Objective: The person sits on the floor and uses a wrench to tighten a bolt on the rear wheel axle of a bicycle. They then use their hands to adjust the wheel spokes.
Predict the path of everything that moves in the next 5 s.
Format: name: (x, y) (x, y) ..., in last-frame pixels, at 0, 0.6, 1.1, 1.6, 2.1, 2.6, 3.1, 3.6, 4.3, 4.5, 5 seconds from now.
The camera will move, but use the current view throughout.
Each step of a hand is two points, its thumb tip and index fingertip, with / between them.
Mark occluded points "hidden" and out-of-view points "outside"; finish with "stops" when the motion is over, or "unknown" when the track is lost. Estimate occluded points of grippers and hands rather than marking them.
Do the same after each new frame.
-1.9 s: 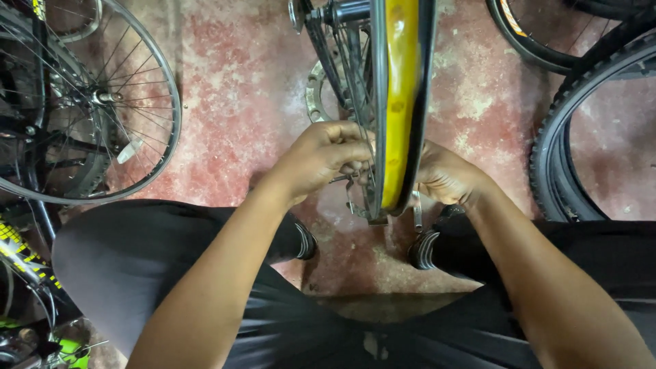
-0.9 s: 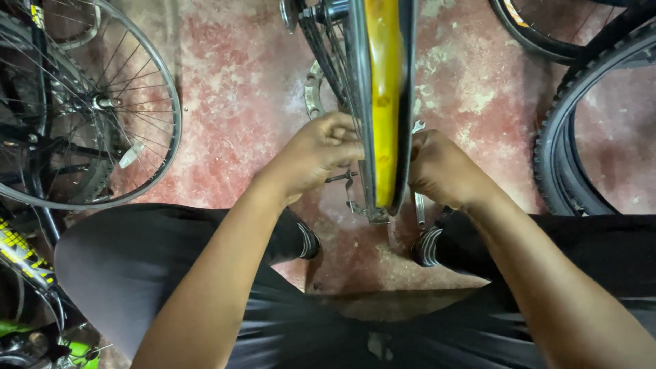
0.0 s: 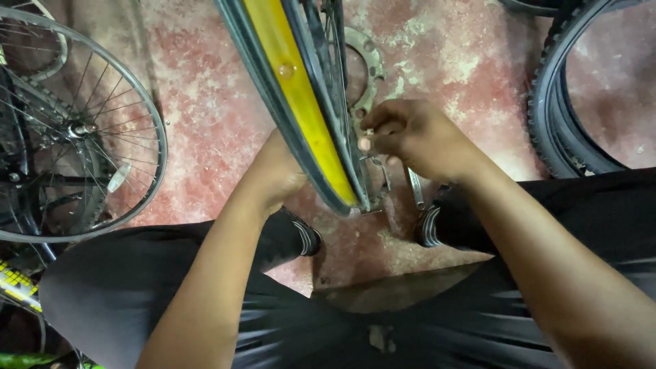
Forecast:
bicycle wheel with yellow rim tape: (302, 92) (297, 89) (300, 89) (311, 85) (325, 85) (327, 82) (335, 83) (309, 83) (302, 84) (296, 83) (293, 81)
small metal spoke wrench: (368, 132) (357, 153) (356, 154) (363, 157) (371, 168) (370, 154) (369, 139) (367, 123) (377, 111) stops
left hand: (347, 136)/(344, 117) (354, 139)/(352, 122) (350, 141)/(349, 128) (348, 147)/(348, 137) (341, 142)/(342, 138) (342, 147)/(344, 139) (344, 153)/(350, 135) (316, 125)/(327, 116) (294, 126)/(300, 121) (296, 132)/(301, 127) (300, 137)/(303, 132)
right hand: (374, 146)/(366, 127) (366, 166)/(354, 149) (359, 172)/(351, 154) (368, 166)/(348, 156) (384, 167)/(348, 149) (382, 169)/(353, 154) (376, 178)/(359, 162) (373, 129)/(365, 114) (379, 120)/(377, 103) (379, 123)/(378, 105) (379, 125)/(377, 109)

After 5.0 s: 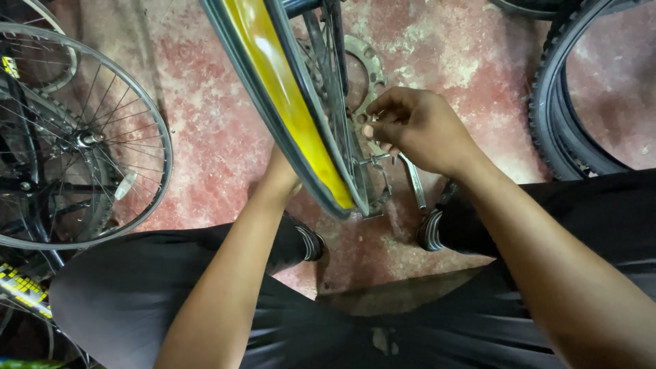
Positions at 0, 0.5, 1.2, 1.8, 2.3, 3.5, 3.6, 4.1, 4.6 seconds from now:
left hand: (302, 146)/(305, 140) (302, 146)/(305, 141) (286, 111)/(289, 105) (285, 104)/(292, 100) (283, 104)/(286, 93) (301, 135)/(301, 117) (299, 134)/(300, 117) (286, 123)/(297, 112) (290, 111)/(293, 95)
right hand: (373, 131)/(372, 115) (371, 129)/(370, 111) (372, 131)/(371, 115) (370, 130)/(368, 115) (369, 133)/(367, 117) (364, 135)/(363, 120) stops

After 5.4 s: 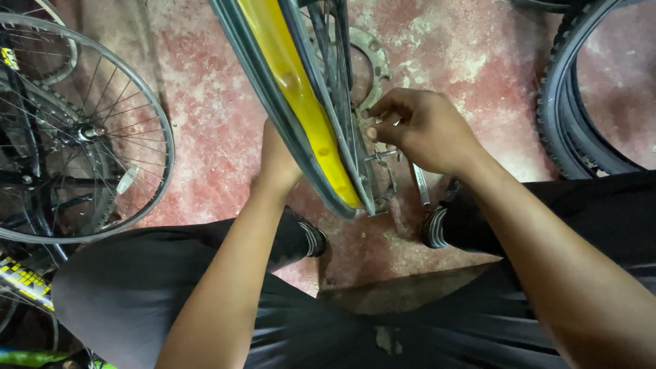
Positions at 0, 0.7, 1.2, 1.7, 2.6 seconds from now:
small metal spoke wrench: (375, 121) (375, 122) (369, 145) (365, 154) (368, 164)
left hand: (335, 102)/(337, 89) (349, 106)/(352, 97) (345, 123)/(348, 115) (342, 127)/(347, 122) (344, 132)/(350, 130)
right hand: (377, 135)/(375, 118) (376, 136)/(373, 118) (376, 156)/(369, 144) (366, 166)/(363, 156) (372, 175)/(349, 154)

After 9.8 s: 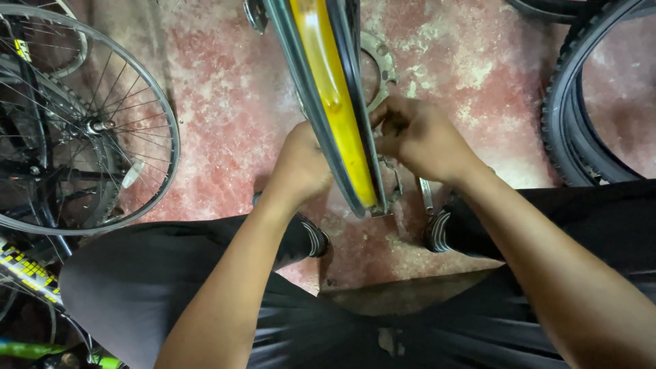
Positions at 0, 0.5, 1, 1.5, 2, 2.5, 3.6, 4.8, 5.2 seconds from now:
bicycle wheel with yellow rim tape: (333, 92) (312, 90) (302, 87) (289, 82) (306, 84) (306, 86) (321, 87) (325, 87) (311, 88)
small metal spoke wrench: hidden (376, 131) (379, 137) (371, 140) (372, 150) (370, 146) hidden hidden hidden
left hand: (321, 151)/(324, 148) (326, 149)/(330, 146) (331, 148)/(335, 144) (335, 148)/(339, 145) (333, 148)/(337, 144) (330, 148)/(335, 145) (322, 146)/(329, 142) (319, 141)/(327, 137) (320, 141)/(327, 136)
right hand: (378, 149)/(374, 131) (383, 141)/(377, 126) (379, 151)/(375, 136) (367, 156)/(367, 138) (375, 163)/(365, 144) (371, 158)/(363, 144) (366, 154)/(367, 143) (367, 166)/(372, 154) (380, 155)/(376, 131)

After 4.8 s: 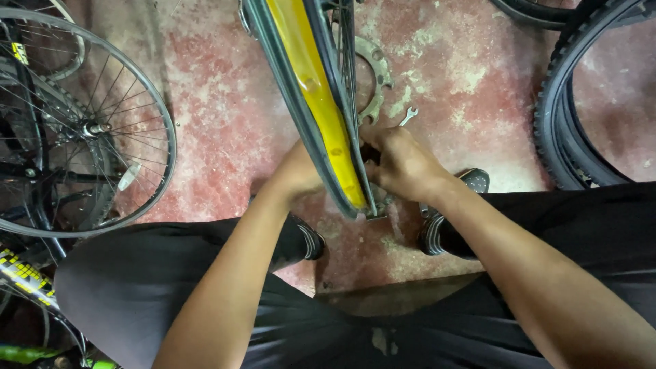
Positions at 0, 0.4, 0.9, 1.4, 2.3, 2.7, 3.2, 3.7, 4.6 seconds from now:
bicycle wheel with yellow rim tape: (318, 92) (304, 93) (297, 95) (291, 96) (306, 98) (320, 104) (309, 105) (308, 105) (300, 103)
small metal spoke wrench: hidden hidden (367, 120) (365, 125) (355, 157) (358, 146) (361, 131) (361, 130) (362, 138)
left hand: (313, 146)/(320, 142) (313, 146)/(321, 141) (312, 144)/(320, 139) (311, 142)/(320, 138) (304, 123)/(321, 115) (317, 128)/(317, 116) (326, 144)/(326, 136) (330, 138)/(331, 131) (334, 138)/(337, 134)
right hand: (359, 171)/(364, 159) (371, 160)/(367, 136) (375, 131)/(378, 122) (370, 137)/(375, 128) (354, 169)/(353, 152) (357, 144)/(359, 128) (362, 141)/(361, 127) (365, 143)/(362, 129) (370, 150)/(359, 136)

